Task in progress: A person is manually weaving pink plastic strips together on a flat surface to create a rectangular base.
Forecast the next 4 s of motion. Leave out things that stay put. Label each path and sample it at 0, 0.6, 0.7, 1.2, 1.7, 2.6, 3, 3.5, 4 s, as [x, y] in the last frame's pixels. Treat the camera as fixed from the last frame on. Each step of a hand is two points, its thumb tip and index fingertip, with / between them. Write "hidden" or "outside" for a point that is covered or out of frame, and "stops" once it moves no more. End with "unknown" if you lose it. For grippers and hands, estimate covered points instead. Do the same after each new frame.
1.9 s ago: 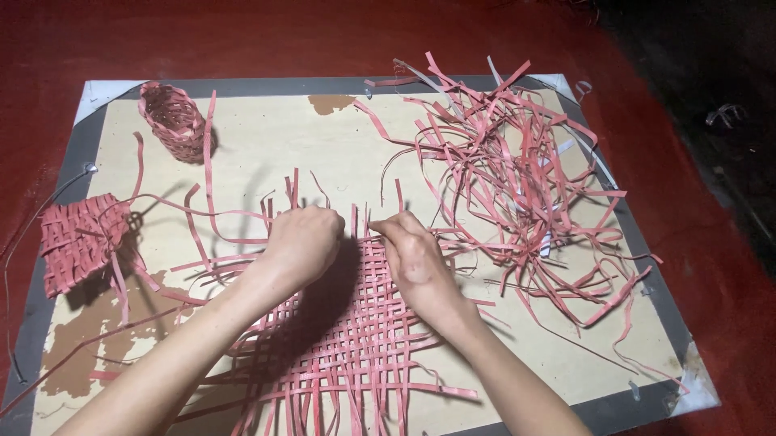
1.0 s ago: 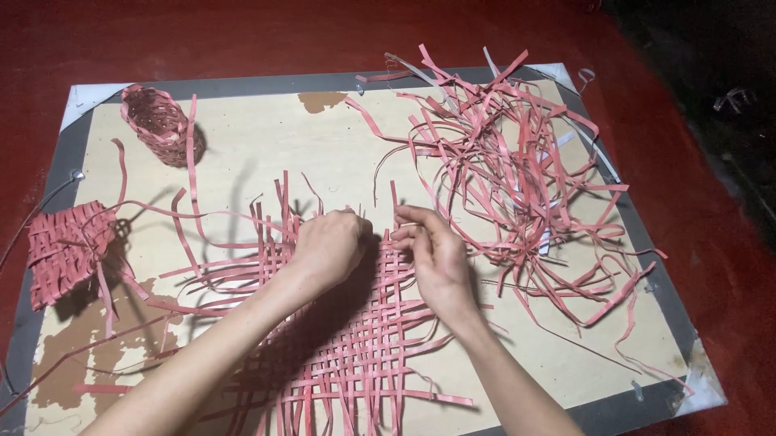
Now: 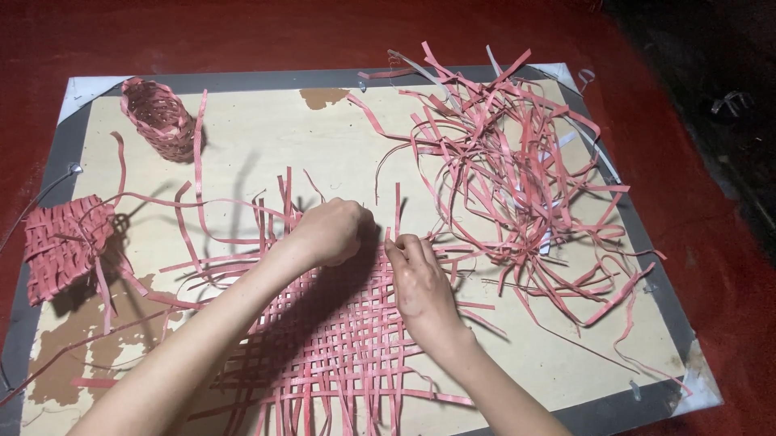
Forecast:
long pink weaving strip: [206, 202] [211, 210] [211, 210] [212, 201] [213, 204] [212, 213] [206, 216] [201, 208] [241, 214]
left hand: [351, 238]/[365, 238] [366, 237]/[366, 237] [366, 236]/[366, 238] [362, 240]/[364, 238] [366, 240]/[362, 238] [339, 242]/[350, 250] [331, 236]/[345, 241] [320, 238]/[322, 241] [363, 247]/[364, 242]

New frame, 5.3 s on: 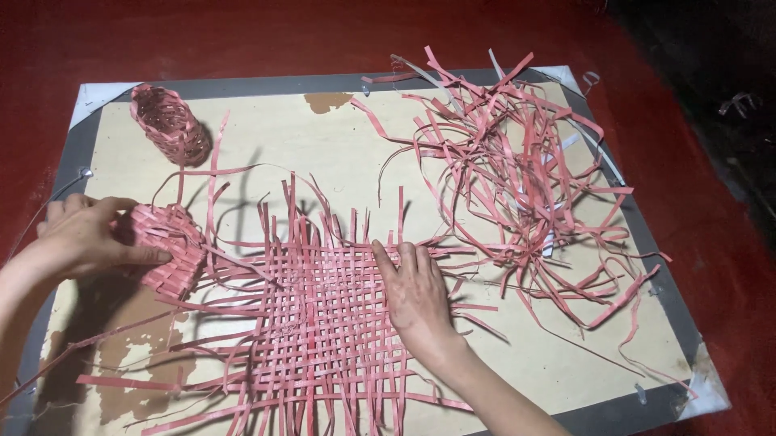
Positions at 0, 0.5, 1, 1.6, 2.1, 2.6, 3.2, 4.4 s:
flat pink woven basket: [162, 248] hidden hidden [374, 137] [366, 142] stops
long pink weaving strip: [261, 166] [261, 166] [261, 166] [261, 166] [286, 150] [305, 138] [299, 147] [384, 141]
right hand: [410, 288]/[379, 240] [401, 283]/[377, 244] [399, 278]/[382, 251] [397, 309]/[378, 244] [399, 288]/[383, 251] [400, 290]/[379, 248] [401, 291]/[379, 248] [396, 289]/[383, 258]

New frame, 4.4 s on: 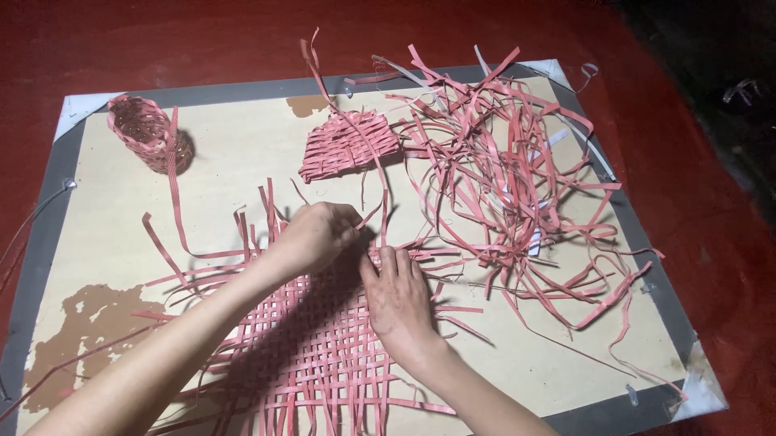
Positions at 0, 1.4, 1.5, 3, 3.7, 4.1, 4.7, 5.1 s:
long pink weaving strip: [367, 143] [320, 147] [320, 146] [264, 150] [353, 182] [351, 179] [357, 178] [347, 171]
left hand: [355, 237]/[362, 233] [349, 231]/[352, 224] [350, 229]/[355, 223] [310, 240]/[306, 239] [306, 242]/[310, 222] [304, 240]/[308, 219] [307, 234]/[309, 226] [309, 237]/[310, 219]
right hand: [380, 292]/[366, 261] [385, 290]/[361, 250] [385, 290]/[360, 250] [385, 290]/[358, 251] [386, 291]/[360, 249] [387, 289]/[361, 248] [386, 273]/[366, 237] [376, 263]/[357, 253]

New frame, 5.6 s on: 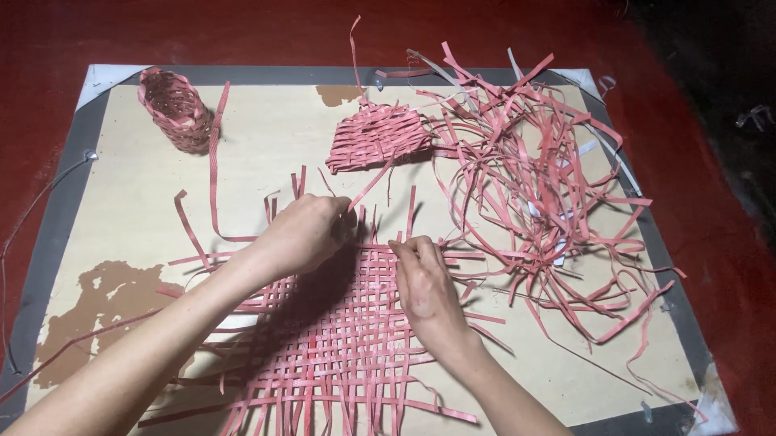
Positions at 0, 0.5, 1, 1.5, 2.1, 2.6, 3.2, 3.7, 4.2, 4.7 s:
long pink weaving strip: [382, 172] [391, 169] [400, 164] [397, 166] [430, 185] [433, 181] [431, 175] [424, 170] [418, 171] [432, 176]
left hand: [340, 235]/[343, 225] [342, 225]/[347, 218] [363, 233]/[362, 223] [368, 246]/[369, 241] [378, 244]/[374, 248] [392, 242]/[373, 244] [382, 245]/[371, 240] [384, 249]/[375, 247] [375, 250]/[376, 253] [378, 246]/[372, 248]

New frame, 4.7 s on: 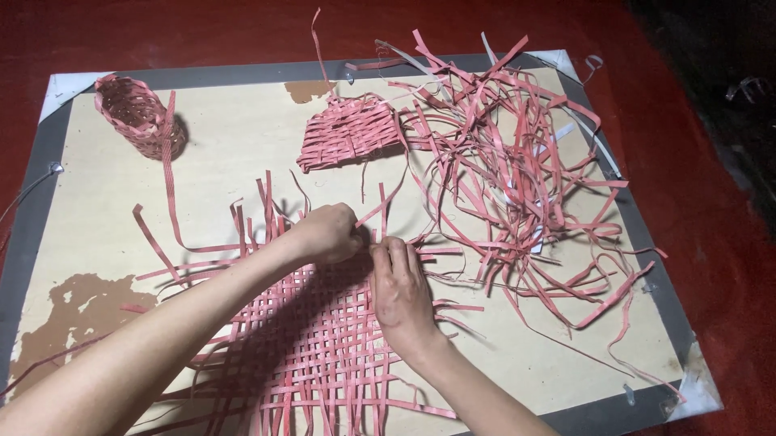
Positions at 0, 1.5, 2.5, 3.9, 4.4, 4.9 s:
long pink weaving strip: [405, 170] [379, 169] [401, 172] [402, 182] [397, 178] [370, 170]
left hand: [354, 244]/[350, 246] [351, 252]/[353, 251] [345, 238]/[355, 228] [342, 242]/[345, 238] [333, 243]/[349, 240] [331, 239]/[348, 243]
right hand: [376, 270]/[370, 252] [382, 261]/[362, 237] [362, 252]/[358, 249] [364, 259]/[357, 253] [357, 253]/[352, 247] [385, 240]/[364, 232]

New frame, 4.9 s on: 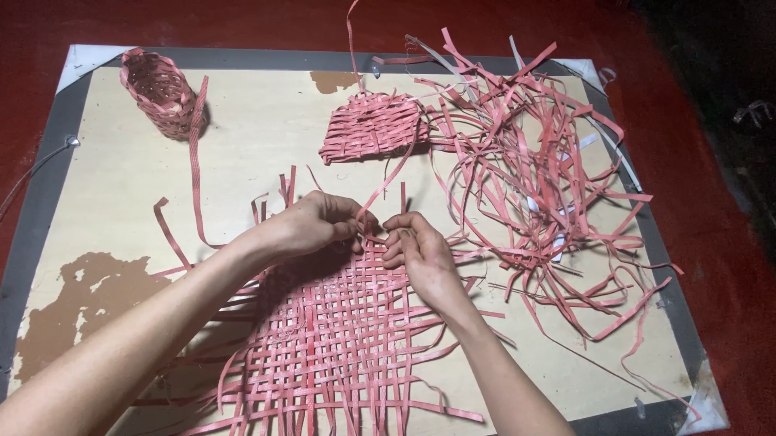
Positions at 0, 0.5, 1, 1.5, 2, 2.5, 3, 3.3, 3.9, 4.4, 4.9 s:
long pink weaving strip: [403, 162] [401, 167] [404, 166] [363, 159] [367, 165] [368, 163] [357, 156] [365, 158] [379, 171] stops
left hand: [357, 229]/[374, 234] [359, 228]/[373, 230] [354, 237]/[368, 241] [337, 236]/[362, 218] [335, 239]/[353, 236] [337, 245]/[351, 238] [337, 238]/[344, 223] [334, 242]/[344, 231] [308, 228]/[325, 212] [313, 232]/[334, 209] [323, 215]/[335, 215]
right hand: [409, 234]/[388, 225] [384, 247]/[382, 241] [382, 242]/[386, 240] [383, 245]/[382, 241] [391, 244]/[386, 236] [409, 226]/[403, 217] [361, 245]/[356, 232] [353, 247]/[355, 244] [352, 241]/[352, 237] stops

